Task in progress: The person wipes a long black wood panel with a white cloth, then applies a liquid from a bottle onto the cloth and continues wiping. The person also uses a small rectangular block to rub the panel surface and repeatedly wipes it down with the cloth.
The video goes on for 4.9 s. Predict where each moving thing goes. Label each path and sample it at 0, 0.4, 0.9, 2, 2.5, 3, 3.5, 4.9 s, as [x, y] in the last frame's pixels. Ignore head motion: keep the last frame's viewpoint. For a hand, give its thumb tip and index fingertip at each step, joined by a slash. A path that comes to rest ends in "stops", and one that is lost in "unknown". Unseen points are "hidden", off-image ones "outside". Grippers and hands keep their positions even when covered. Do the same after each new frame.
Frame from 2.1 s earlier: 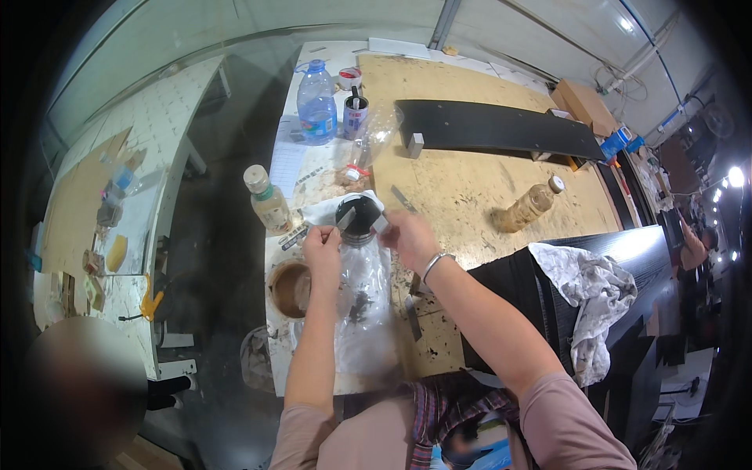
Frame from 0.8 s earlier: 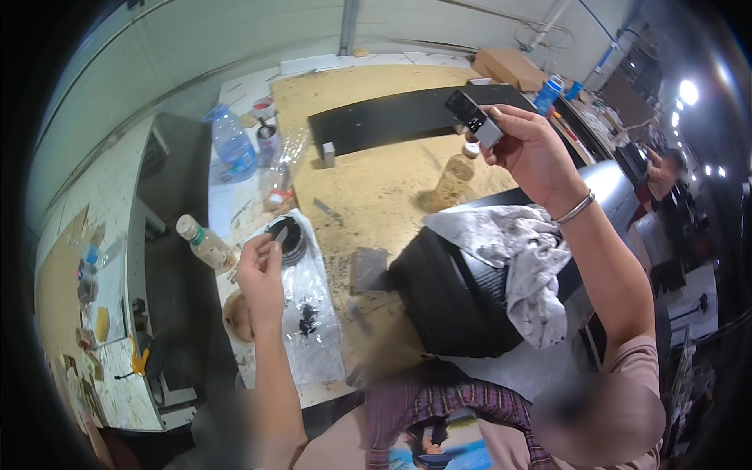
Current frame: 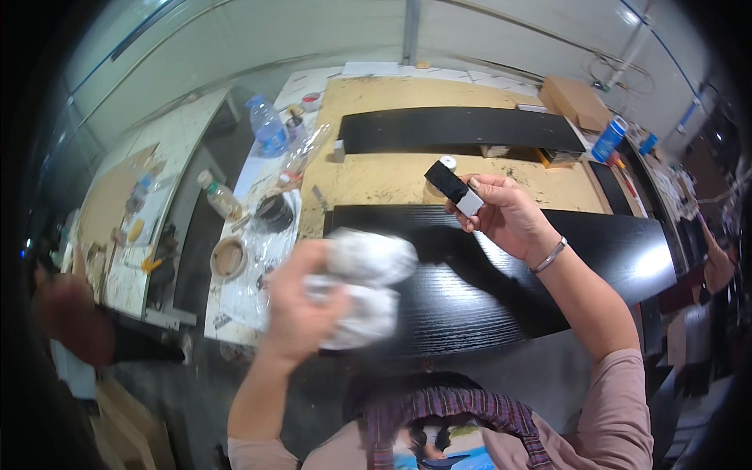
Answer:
stained white cloth: [358, 288] [213, 395] [269, 396] [301, 356] [303, 300] [316, 210] [267, 343] [257, 392]
small gray and black rectangular block: [454, 188] [366, 311] [333, 279] [370, 160] [373, 158] [373, 158] [381, 160] [399, 174]
left hand: [338, 289]/[335, 261] [195, 400]/[187, 389] [252, 398]/[245, 394] [276, 363]/[258, 337] [292, 305]/[282, 276] [290, 205]/[310, 181] [243, 343]/[234, 313] [286, 333]/[288, 325]
right hand: [474, 181]/[453, 182] [388, 311]/[368, 299] [355, 282]/[346, 277] [377, 166]/[383, 164] [377, 165]/[382, 165] [377, 166]/[383, 166] [388, 169]/[393, 162] [408, 178]/[410, 179]

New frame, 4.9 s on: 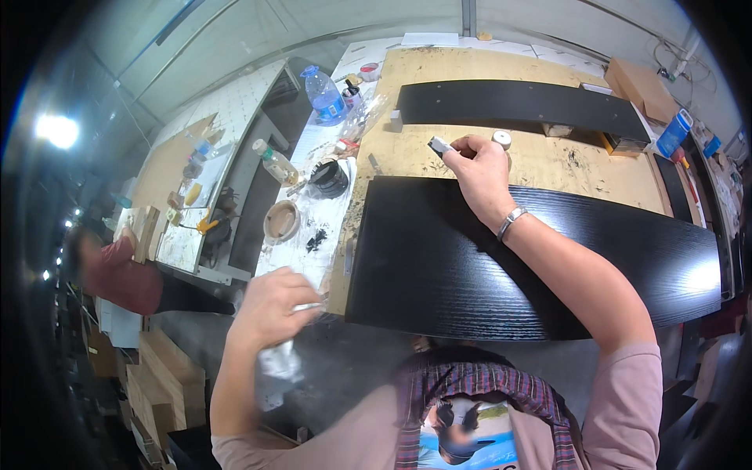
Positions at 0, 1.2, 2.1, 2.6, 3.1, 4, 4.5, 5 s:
stained white cloth: [280, 350] [317, 320] [322, 312] [295, 283] [494, 279] [638, 268] [634, 261] [624, 253]
small gray and black rectangular block: [439, 147] [399, 171] [503, 179] [576, 188] [686, 218] [709, 227] [708, 237] [720, 311]
left hand: [316, 297]/[317, 291] [318, 305]/[316, 291] [319, 300]/[319, 286] [277, 255]/[274, 246] [484, 316]/[469, 263] [635, 249]/[644, 234] [631, 248]/[641, 232] [623, 241]/[630, 226]
right hand: [447, 152]/[452, 153] [396, 180]/[407, 171] [503, 186]/[514, 193] [577, 192]/[584, 194] [687, 220]/[688, 220] [710, 231]/[708, 225] [709, 241]/[707, 234] [720, 316]/[721, 306]

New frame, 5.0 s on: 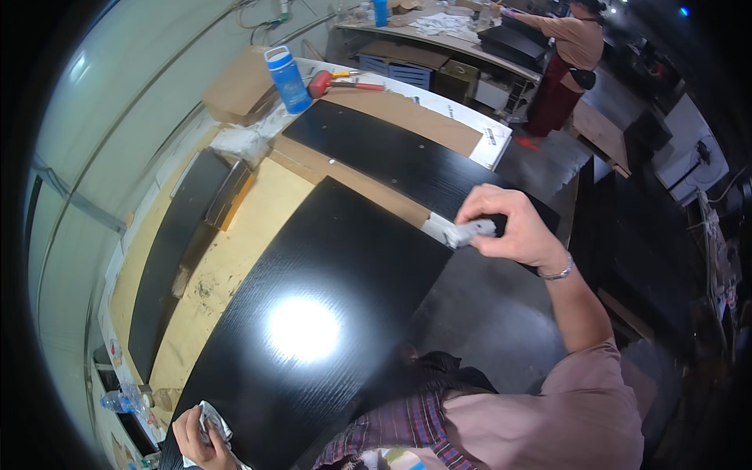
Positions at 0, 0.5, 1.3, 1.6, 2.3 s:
stained white cloth: [215, 430] [213, 430] [224, 445] outside outside
small gray and black rectangular block: [469, 233] [464, 249] [362, 402] [308, 459] outside
left hand: [205, 424]/[195, 410] [202, 422]/[192, 407] [206, 427]/[195, 413] outside unknown
right hand: [476, 241]/[463, 226] [462, 256]/[466, 238] [366, 405]/[360, 394] [313, 459]/[303, 456] outside

